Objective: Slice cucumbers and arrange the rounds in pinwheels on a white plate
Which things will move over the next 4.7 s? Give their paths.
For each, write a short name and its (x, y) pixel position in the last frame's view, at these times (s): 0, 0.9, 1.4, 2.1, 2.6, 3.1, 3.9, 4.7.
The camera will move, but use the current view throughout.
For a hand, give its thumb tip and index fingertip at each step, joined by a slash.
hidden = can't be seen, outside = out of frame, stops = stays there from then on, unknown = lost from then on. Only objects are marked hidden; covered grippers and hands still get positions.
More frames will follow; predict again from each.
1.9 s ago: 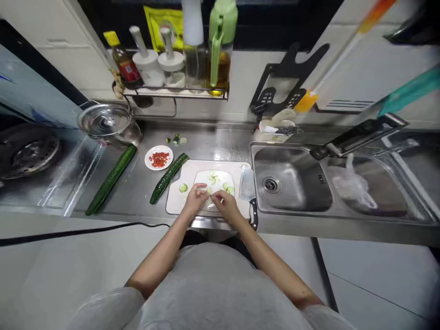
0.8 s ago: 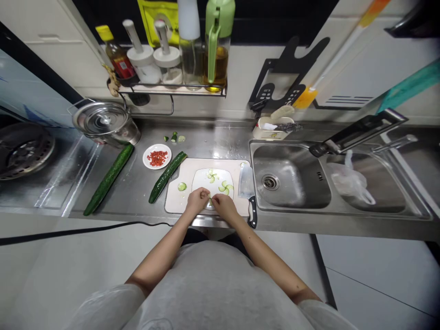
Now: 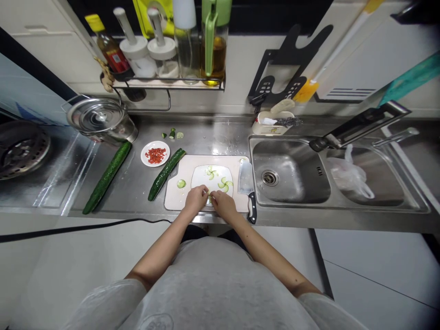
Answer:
left hand: (206, 194)/(209, 192) (208, 194)/(209, 194) (207, 194)/(209, 194) (179, 189)/(178, 187) (180, 186)/(177, 181) (181, 185)/(179, 183) (182, 185)/(182, 181) (183, 185)/(184, 181)
right hand: (212, 198)/(212, 197) (212, 199)/(212, 199) (212, 199)/(212, 198) (250, 180)/(249, 177) (242, 182)/(241, 179) (238, 184)/(237, 181) (236, 185)/(233, 183) (228, 187)/(224, 186)

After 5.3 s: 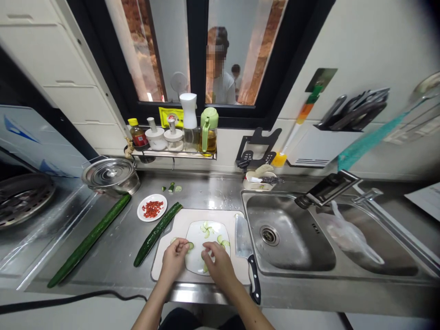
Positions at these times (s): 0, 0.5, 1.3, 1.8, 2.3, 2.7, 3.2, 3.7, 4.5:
thin cucumber slice: (190, 246) (200, 252) (201, 252) (201, 238) (200, 243) (201, 248) (202, 256) (203, 263) (203, 260)
left hand: (189, 243)/(189, 245) (200, 248)/(199, 244) (201, 246)/(198, 238) (203, 241)/(198, 230) (204, 243)/(197, 230) (204, 244)/(198, 232) (199, 255)/(201, 249) (198, 259)/(202, 258) (192, 254)/(195, 250)
right hand: (204, 251)/(202, 247) (201, 248)/(201, 251) (203, 247)/(202, 250) (204, 243)/(204, 245) (203, 244)/(204, 247) (204, 247)/(205, 251) (205, 250)/(206, 252) (206, 255)/(205, 258) (210, 252)/(210, 255)

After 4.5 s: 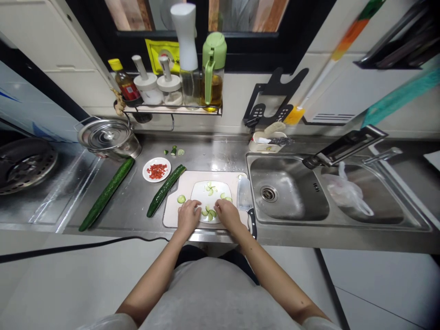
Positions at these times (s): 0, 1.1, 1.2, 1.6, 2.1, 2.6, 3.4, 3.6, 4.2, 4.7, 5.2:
thin cucumber slice: (181, 199) (181, 199) (181, 199) (181, 199) (181, 199) (181, 199) (181, 199) (181, 199) (181, 198) (192, 199) (202, 202)
left hand: (199, 208)/(201, 205) (208, 210)/(208, 210) (208, 210)/(208, 210) (208, 210)/(208, 210) (207, 209)/(208, 208) (203, 212)/(203, 210) (176, 202)/(176, 199) (178, 202)/(176, 197) (181, 200)/(180, 197) (191, 198)/(187, 194) (202, 198)/(199, 198)
right hand: (216, 206)/(216, 209) (217, 211)/(216, 213) (217, 212)/(217, 213) (214, 215)/(214, 218) (215, 215)/(216, 216) (215, 216)/(215, 217) (246, 200)/(245, 201) (244, 201)/(243, 201) (241, 202)/(239, 201) (224, 200)/(222, 197) (207, 199)/(206, 201)

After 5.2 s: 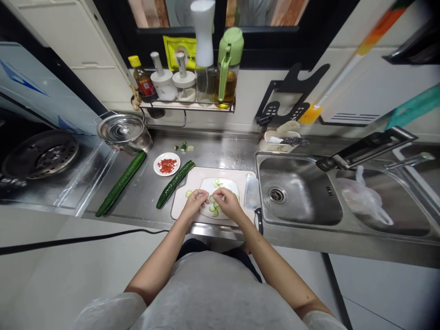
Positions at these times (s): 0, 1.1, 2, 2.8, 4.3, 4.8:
left hand: (210, 193)/(207, 193) (208, 194)/(204, 185) (203, 194)/(205, 185) (200, 191)/(203, 187) (196, 187)/(196, 184) (187, 195)/(185, 191)
right hand: (215, 194)/(214, 197) (211, 195)/(210, 197) (207, 194)/(208, 197) (211, 194)/(209, 195) (220, 188)/(217, 185) (264, 189)/(262, 187)

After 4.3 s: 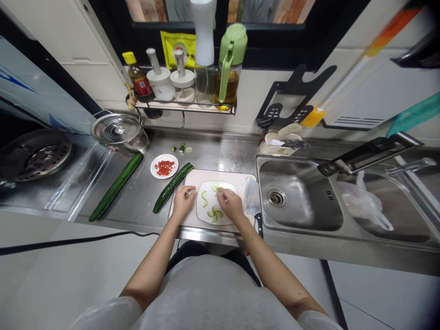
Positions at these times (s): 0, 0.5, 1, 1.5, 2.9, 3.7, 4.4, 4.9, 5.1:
thin cucumber slice: hidden (188, 197) (189, 197) (205, 197) stops
left hand: (194, 191)/(195, 188) (185, 199)/(183, 195) (187, 197)/(187, 196) (207, 199)/(203, 195) (210, 196)/(207, 186) (200, 201)/(200, 197) stops
right hand: (219, 193)/(216, 190) (265, 196)/(263, 193) (247, 200)/(245, 196) (208, 196)/(207, 195) (210, 196)/(211, 198) (207, 196)/(206, 196) stops

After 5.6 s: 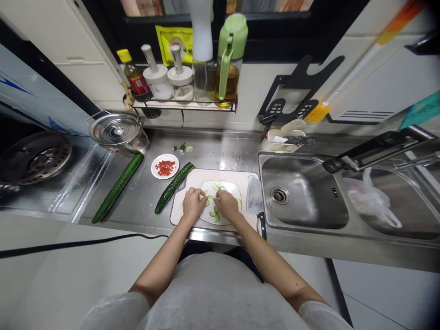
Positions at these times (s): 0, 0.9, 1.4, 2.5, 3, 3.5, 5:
left hand: (205, 196)/(204, 195) (205, 197)/(203, 195) (205, 196)/(204, 196) (204, 197)/(204, 196) (196, 189)/(195, 188) (167, 172)/(167, 171) (171, 164)/(172, 165)
right hand: (216, 198)/(217, 197) (223, 189)/(222, 192) (245, 196)/(245, 198) (247, 201)/(245, 202) (251, 198)/(250, 199) stops

